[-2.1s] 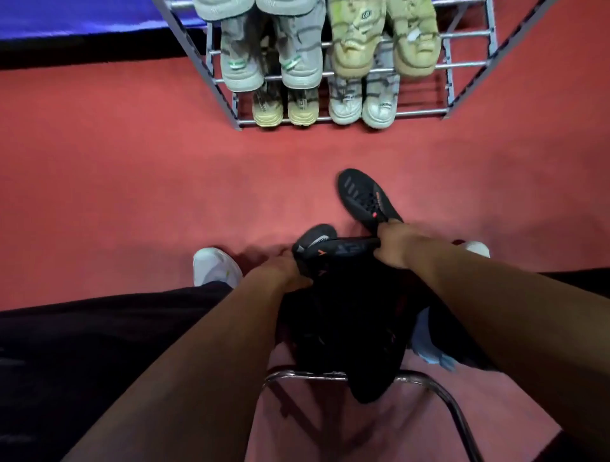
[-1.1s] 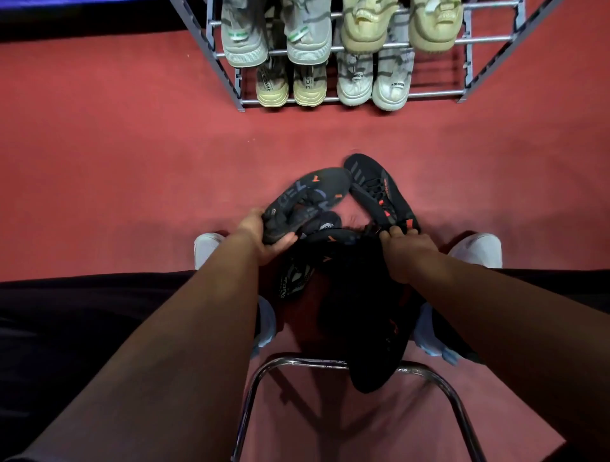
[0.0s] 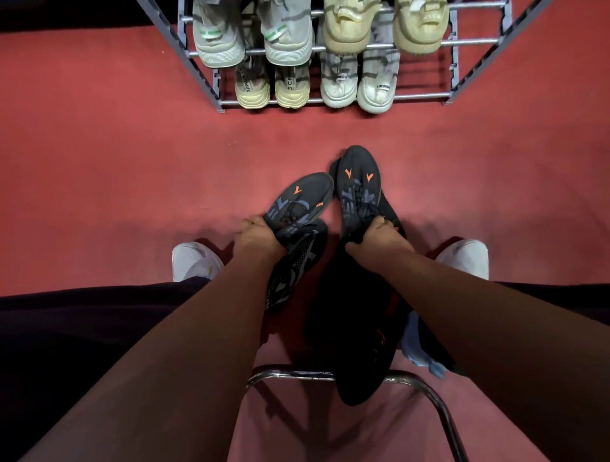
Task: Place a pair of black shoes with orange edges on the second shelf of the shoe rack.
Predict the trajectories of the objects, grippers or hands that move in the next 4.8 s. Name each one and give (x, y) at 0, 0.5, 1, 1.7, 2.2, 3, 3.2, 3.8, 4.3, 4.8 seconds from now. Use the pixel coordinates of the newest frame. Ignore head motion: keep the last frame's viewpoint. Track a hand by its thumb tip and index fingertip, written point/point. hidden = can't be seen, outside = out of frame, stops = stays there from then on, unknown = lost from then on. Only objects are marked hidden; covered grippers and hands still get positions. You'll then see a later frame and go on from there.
black shoe with orange marks: (296, 207) (300, 210) (312, 195) outside outside outside outside outside outside outside
black shoe with orange marks: (358, 195) (359, 189) (378, 180) outside outside outside outside outside outside outside
left hand: (288, 247)/(255, 225) (296, 250)/(262, 220) (310, 252)/(290, 235) outside outside outside outside outside (381, 147)/(349, 142) (307, 265)/(293, 251)
right hand: (347, 243)/(381, 226) (333, 240)/(382, 217) (369, 220)/(382, 222) outside outside outside outside outside (469, 154)/(505, 159) (402, 239)/(408, 241)

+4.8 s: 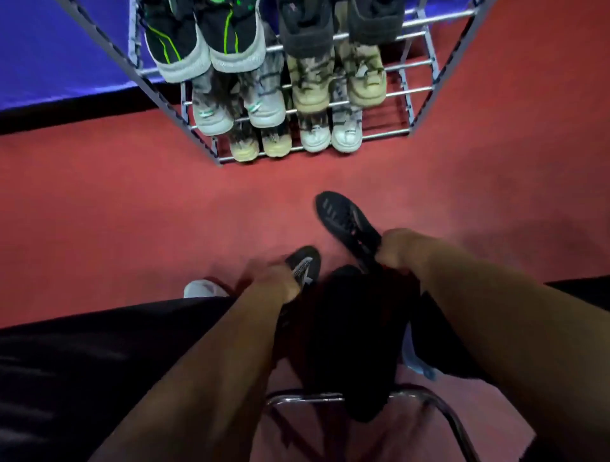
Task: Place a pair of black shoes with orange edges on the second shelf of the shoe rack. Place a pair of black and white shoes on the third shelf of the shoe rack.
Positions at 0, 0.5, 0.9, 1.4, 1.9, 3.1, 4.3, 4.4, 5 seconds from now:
black and white patterned shoe: (300, 274) (300, 284) (302, 276) (277, 241) (277, 241) (272, 241) (144, 117) (97, 43) outside
black and white patterned shoe: (337, 310) (337, 310) (319, 303) (306, 256) (308, 253) (308, 238) (255, 59) outside outside
left hand: (301, 287)/(289, 277) (304, 313)/(271, 284) (301, 300)/(274, 276) (286, 263)/(259, 255) (299, 269)/(257, 256) (281, 275)/(245, 264) (112, 177)/(43, 190) (48, 124)/outside outside
right hand: (380, 254)/(387, 256) (357, 281)/(365, 286) (330, 275)/(342, 281) (312, 244)/(318, 250) (312, 302)/(325, 257) (311, 283)/(338, 242) (291, 83)/(347, 88) (274, 28)/(337, 24) outside

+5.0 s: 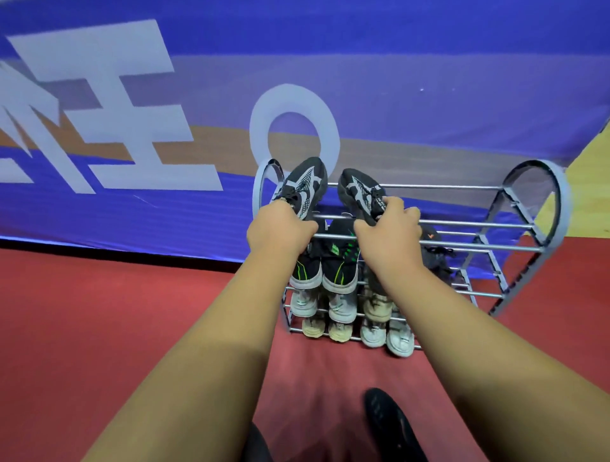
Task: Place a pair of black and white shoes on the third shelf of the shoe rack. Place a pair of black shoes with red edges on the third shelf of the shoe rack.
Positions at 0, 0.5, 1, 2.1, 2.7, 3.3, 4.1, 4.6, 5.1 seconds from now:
black and white patterned shoe: (300, 193) (299, 195) (298, 199) (295, 205) stops
black and white patterned shoe: (363, 198) (349, 196) (337, 202) stops
black shoe with red trim: (394, 427) (394, 427) (394, 427) (394, 427) (394, 427) (394, 427) (386, 420) (388, 414) (386, 410)
left hand: (306, 227)/(293, 225) (305, 214)/(292, 217) (314, 231)/(282, 204) (292, 274)/(286, 269) (356, 388)/(351, 386) outside outside (322, 443)/(301, 430) (335, 458)/(347, 440)
right hand: (364, 220)/(386, 201) (339, 211)/(357, 213) (323, 226)/(343, 208) (360, 271)/(365, 260) (410, 388)/(414, 380) outside (426, 457)/(421, 441) (429, 449)/(439, 444) outside/(425, 435)

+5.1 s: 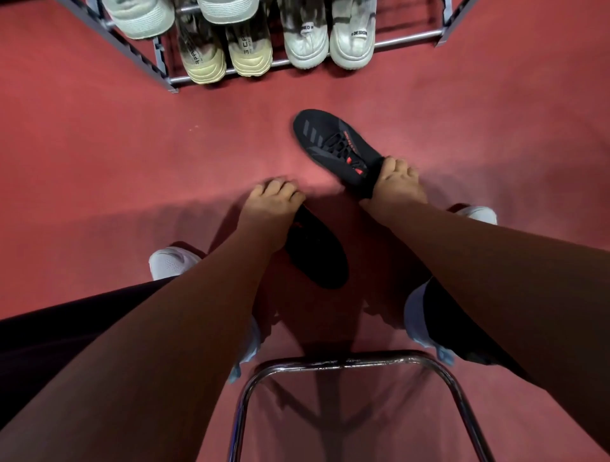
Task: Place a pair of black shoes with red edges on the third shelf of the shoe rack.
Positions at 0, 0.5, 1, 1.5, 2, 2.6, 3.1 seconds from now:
black shoe with red trim: (340, 152) (339, 151) (336, 154) (358, 168) hidden hidden hidden
black shoe with red trim: (313, 243) (296, 207) (280, 193) (248, 207) hidden hidden hidden
left hand: (285, 224)/(297, 201) (298, 249)/(250, 217) (319, 226)/(256, 215) (292, 217)/(266, 222) unknown
right hand: (360, 203)/(390, 166) (356, 203)/(392, 153) (340, 208)/(379, 174) (360, 211)/(390, 194) unknown

